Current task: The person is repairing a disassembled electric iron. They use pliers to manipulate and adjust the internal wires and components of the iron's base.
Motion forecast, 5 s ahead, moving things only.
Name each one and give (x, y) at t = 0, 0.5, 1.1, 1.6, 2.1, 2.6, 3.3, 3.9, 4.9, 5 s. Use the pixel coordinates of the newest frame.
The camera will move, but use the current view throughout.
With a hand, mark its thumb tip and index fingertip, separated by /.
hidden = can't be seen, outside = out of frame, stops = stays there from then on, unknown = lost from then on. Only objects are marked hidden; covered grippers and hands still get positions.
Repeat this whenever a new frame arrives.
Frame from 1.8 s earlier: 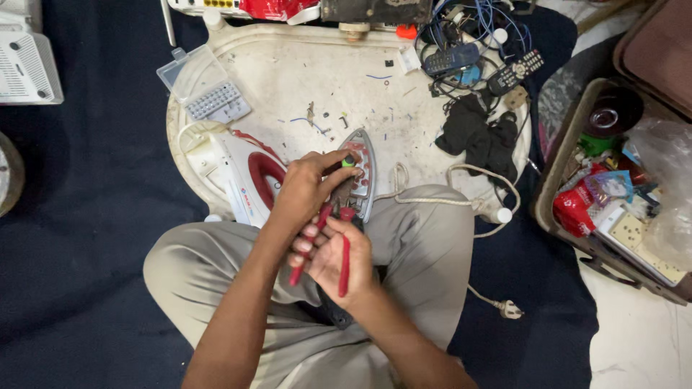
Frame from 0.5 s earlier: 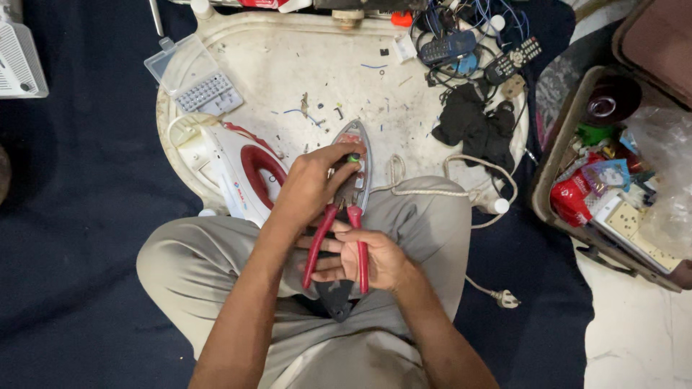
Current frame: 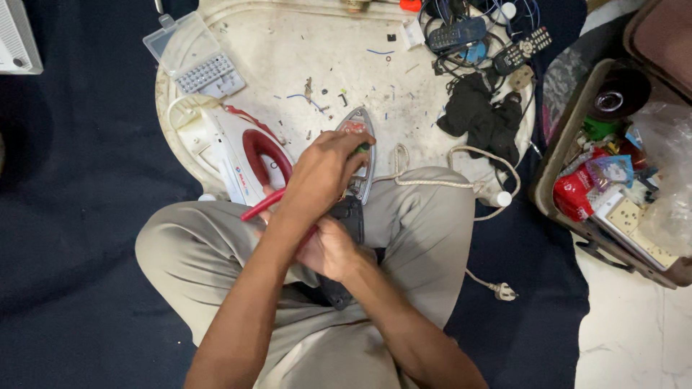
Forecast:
red-handled pliers: (283, 207) (333, 220) (360, 213) (363, 213) (358, 211) (357, 216) (349, 232) (350, 227) (340, 222) (341, 223)
green-handled screwdriver: (362, 148) (356, 146) (344, 144) (348, 148) (350, 145) (345, 152) (350, 175) (350, 167) (353, 159) (353, 160)
left hand: (364, 158)/(368, 140) (359, 154)/(362, 137) (353, 150)/(343, 136) (342, 188)/(338, 170) (336, 166)/(335, 160) (337, 173)/(337, 163) (335, 176)/(339, 161) (340, 176)/(342, 165) (334, 170)/(339, 154) (332, 172)/(338, 151)
right hand: (306, 203)/(273, 198) (319, 205)/(300, 205) (356, 211)/(340, 221) (359, 212)/(343, 222) (356, 209)/(338, 216) (359, 212)/(325, 215) (350, 240)/(313, 223) (352, 246)/(317, 218) (336, 251)/(304, 232) (336, 256)/(305, 236)

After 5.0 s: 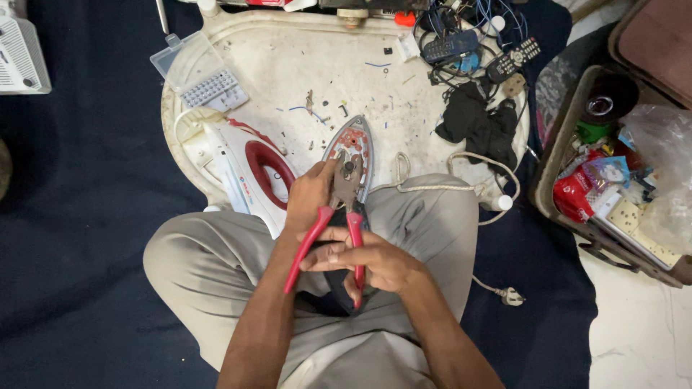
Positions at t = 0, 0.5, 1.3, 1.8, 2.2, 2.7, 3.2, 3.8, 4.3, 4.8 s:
red-handled pliers: (338, 227) (375, 245) (385, 226) (382, 222) (381, 219) (369, 227) (375, 229) (376, 229) (377, 236) (378, 236)
green-handled screwdriver: (348, 170) (318, 161) (306, 143) (306, 139) (321, 152) (320, 151) (318, 152) (318, 148) (330, 162) (331, 167)
left hand: (328, 181)/(334, 161) (342, 168)/(336, 160) (328, 157)/(323, 154) (330, 161)/(323, 150) (335, 172)/(327, 163) (332, 169)/(324, 161) (334, 172)/(324, 165) (333, 166)/(323, 160) (337, 177)/(334, 166) (340, 178)/(333, 169)
right hand: (335, 258)/(304, 241) (368, 266)/(341, 248) (386, 234)/(361, 228) (380, 223)/(362, 228) (380, 220)/(362, 227) (370, 230)/(355, 241) (376, 230)/(359, 238) (377, 233)/(360, 242) stops

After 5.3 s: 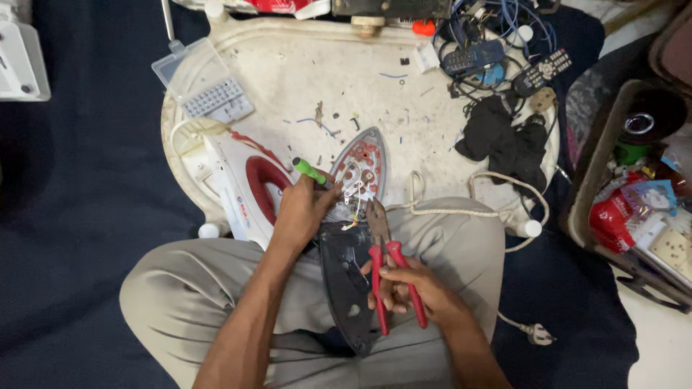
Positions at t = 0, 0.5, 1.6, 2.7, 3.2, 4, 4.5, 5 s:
red-handled pliers: (387, 263) (387, 260) (382, 257) (384, 257) (384, 255) (378, 260) (378, 259) (370, 249)
green-handled screwdriver: (316, 175) (318, 177) (335, 162) (342, 173) (347, 176) (356, 184) stops
left hand: (339, 188)/(319, 190) (341, 189)/(328, 184) (350, 182)/(339, 176) (351, 186)/(341, 171) (355, 190)/(345, 173) (350, 200)/(349, 181) (351, 198)/(349, 183) (347, 205)/(348, 182)
right hand: (386, 272)/(369, 270) (385, 266)/(368, 269) (384, 265)/(365, 269) (387, 264)/(365, 266) (387, 264)/(366, 266) (387, 270)/(352, 263) (390, 272)/(352, 255) (380, 263)/(342, 244)

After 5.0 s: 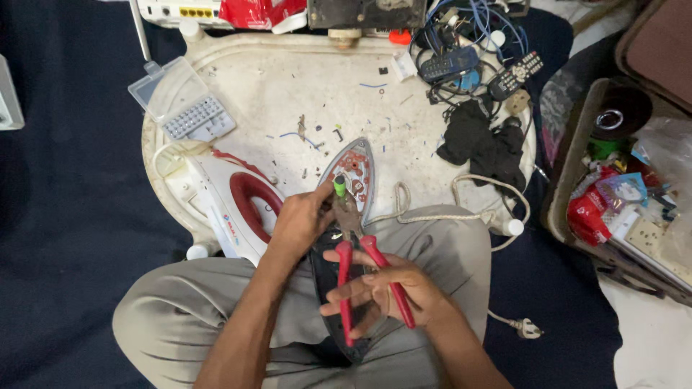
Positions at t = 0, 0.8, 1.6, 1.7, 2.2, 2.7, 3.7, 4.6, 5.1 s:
red-handled pliers: (359, 261) (349, 256) (334, 267) (339, 268) (353, 272) (370, 255) (318, 261) (373, 241) (305, 262)
left hand: (333, 216)/(332, 193) (331, 200)/(332, 164) (339, 211)/(338, 198) (340, 210)/(337, 198) (336, 215)/(327, 209) (333, 206)/(328, 200) (327, 207)/(328, 192) (333, 197)/(330, 198) (328, 199)/(328, 196)
right hand: (370, 276)/(331, 257) (349, 251)/(329, 254) (329, 259)/(314, 263) (334, 258)/(318, 265) (346, 261)/(333, 272) (365, 251)/(359, 270) (311, 250)/(298, 258) (370, 241)/(347, 255) (295, 249)/(289, 245)

